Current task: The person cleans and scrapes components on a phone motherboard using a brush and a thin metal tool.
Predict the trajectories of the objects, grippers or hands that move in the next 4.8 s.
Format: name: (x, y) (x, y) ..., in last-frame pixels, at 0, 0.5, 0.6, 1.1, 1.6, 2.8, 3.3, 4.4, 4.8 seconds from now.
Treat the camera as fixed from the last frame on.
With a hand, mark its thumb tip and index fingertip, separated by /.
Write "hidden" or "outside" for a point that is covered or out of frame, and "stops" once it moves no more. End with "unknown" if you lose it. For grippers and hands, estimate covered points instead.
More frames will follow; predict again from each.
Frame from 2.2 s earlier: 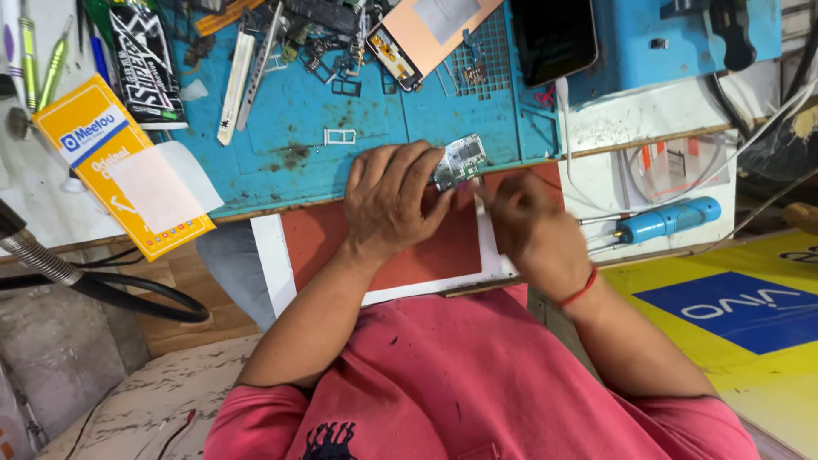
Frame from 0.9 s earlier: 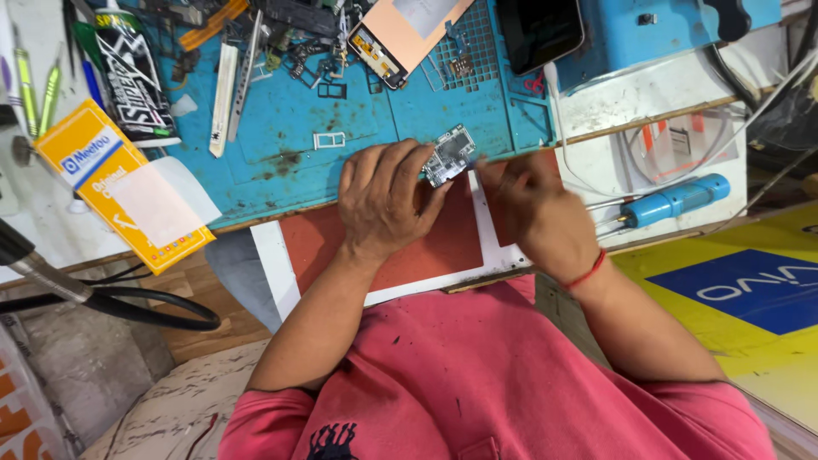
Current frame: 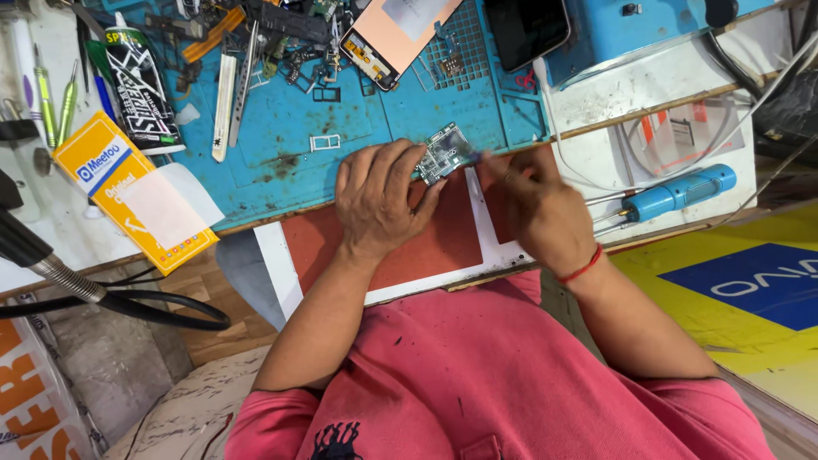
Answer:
green phone motherboard: (442, 155) (447, 154) (455, 154) (465, 147) stops
purple toothbrush: (481, 157) (474, 164) (468, 173) (468, 165) (473, 162) (470, 166) (477, 172) (502, 158) (466, 175)
left hand: (441, 177)/(420, 146) (441, 182)/(421, 125) (443, 184)/(433, 122) (455, 172)/(438, 136) (456, 170)/(438, 128) (454, 171)/(444, 122) (457, 173)/(445, 126) (464, 173)/(448, 132) (454, 178)/(451, 132)
right hand: (507, 203)/(479, 165) (502, 202)/(481, 168) (508, 202)/(478, 164) (505, 195)/(478, 155) (508, 188)/(482, 152) (502, 196)/(480, 161) (497, 199)/(477, 165) (525, 185)/(500, 149) (501, 195)/(473, 163)

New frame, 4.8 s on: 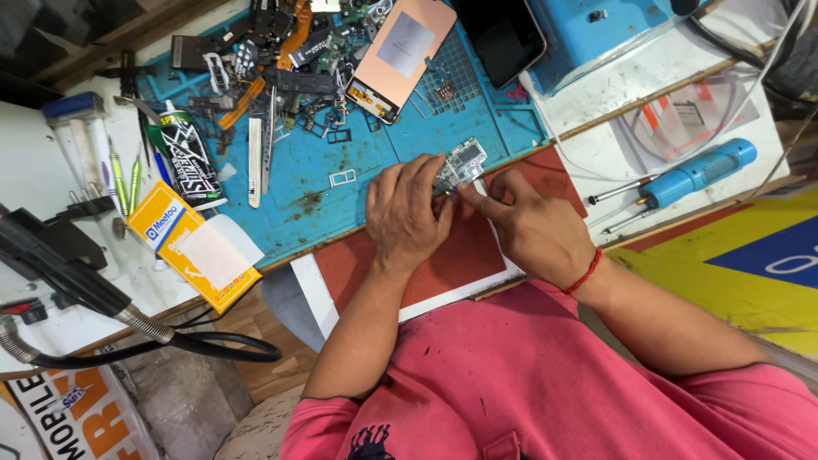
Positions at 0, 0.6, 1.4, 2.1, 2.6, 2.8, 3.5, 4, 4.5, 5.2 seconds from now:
green phone motherboard: (460, 165) (458, 165) (480, 170) (437, 157) stops
purple toothbrush: (460, 190) (483, 158) (518, 164) (472, 124) (477, 127) (479, 129) (494, 127) (493, 129) (495, 129) (472, 155)
flat white stick-shaped tool: (254, 162) (254, 162) (254, 162) (236, 186) (327, 457) outside hidden hidden hidden hidden
white paper sheet: (219, 250) (219, 250) (219, 250) (219, 250) (219, 250) (219, 250) (219, 250) (219, 250) (352, 363) (193, 199)
left hand: (451, 195)/(439, 153) (459, 186)/(432, 155) (476, 199)/(457, 150) (255, 200)/(243, 205) outside outside outside outside (366, 363)/(356, 353) (291, 187)/(240, 163)
right hand: (497, 204)/(465, 178) (511, 200)/(483, 168) (541, 197)/(519, 169) (494, 144)/(481, 122) (502, 143)/(490, 127) (504, 145)/(493, 129) (518, 143)/(505, 125) (517, 143)/(503, 126) (515, 144)/(504, 127) (501, 182)/(467, 159)

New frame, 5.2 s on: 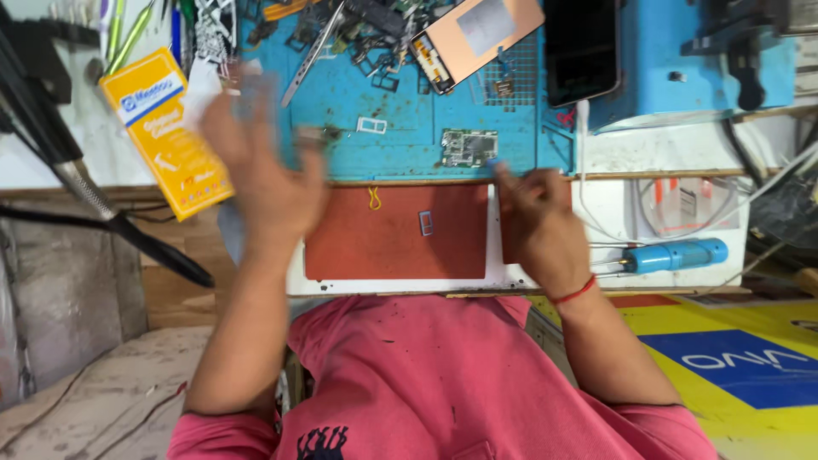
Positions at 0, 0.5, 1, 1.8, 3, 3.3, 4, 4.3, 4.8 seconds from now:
purple toothbrush: (500, 170) (483, 177) (480, 166) (496, 158) (496, 170) (496, 168) (484, 165) (495, 158) (494, 162)
left hand: (309, 128)/(267, 79) (470, 182)/(453, 131) (470, 171)/(454, 124) (468, 174)/(459, 132) (466, 170)/(455, 131) stops
right hand: (515, 206)/(495, 171) (509, 206)/(491, 172) (508, 192)/(489, 159) (512, 199)/(497, 164) (504, 204)/(502, 163) (511, 206)/(504, 163) (510, 198)/(497, 160) (521, 191)/(502, 156) (519, 191)/(504, 158)

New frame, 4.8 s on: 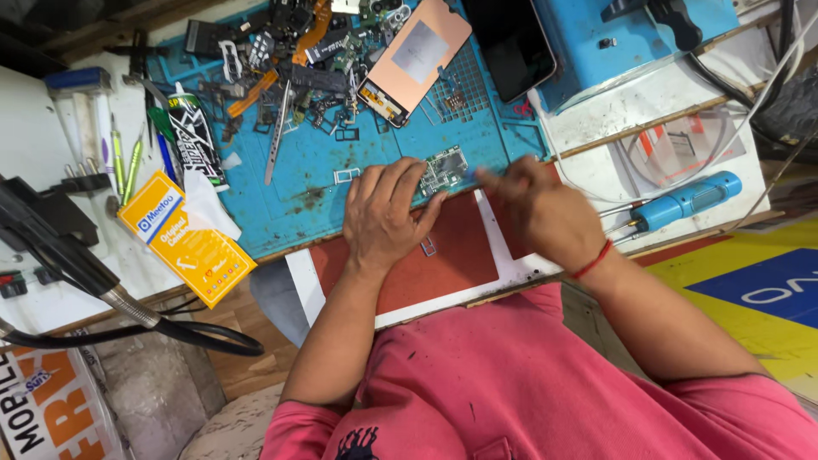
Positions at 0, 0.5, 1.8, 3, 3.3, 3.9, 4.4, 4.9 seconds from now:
green phone motherboard: (444, 170) (442, 173) (442, 174) (461, 180) (461, 177) (458, 186) (456, 185) (444, 189)
purple toothbrush: (474, 176) (463, 162) (467, 186) (518, 166) (512, 177) (488, 188) (474, 193) (463, 176)
left hand: (443, 193)/(423, 164) (444, 194)/(423, 161) (439, 198)/(421, 167) (457, 178)/(450, 164) (466, 188)/(452, 162) (464, 208)/(450, 156) (467, 204)/(450, 159) (457, 211)/(435, 152)
right hand: (506, 196)/(483, 171) (490, 198)/(462, 169) (511, 208)/(471, 179) (538, 198)/(524, 165) (533, 201)/(507, 171) (509, 209)/(488, 180) (499, 231)/(480, 194) (480, 214)/(460, 179)

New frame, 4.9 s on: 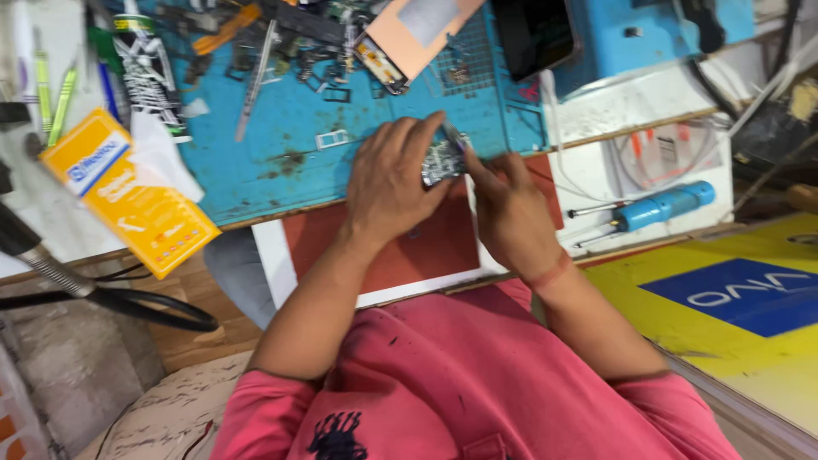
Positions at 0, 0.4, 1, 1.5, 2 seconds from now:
purple toothbrush: (465, 148) (466, 182) (479, 172) (470, 179) (469, 177)
left hand: (453, 185)/(441, 117) (457, 180)/(447, 112) (449, 186)/(443, 138) stops
right hand: (477, 190)/(462, 151) (495, 208)/(479, 173) (493, 210)/(473, 177) (492, 211)/(470, 178) (500, 206)/(477, 174)

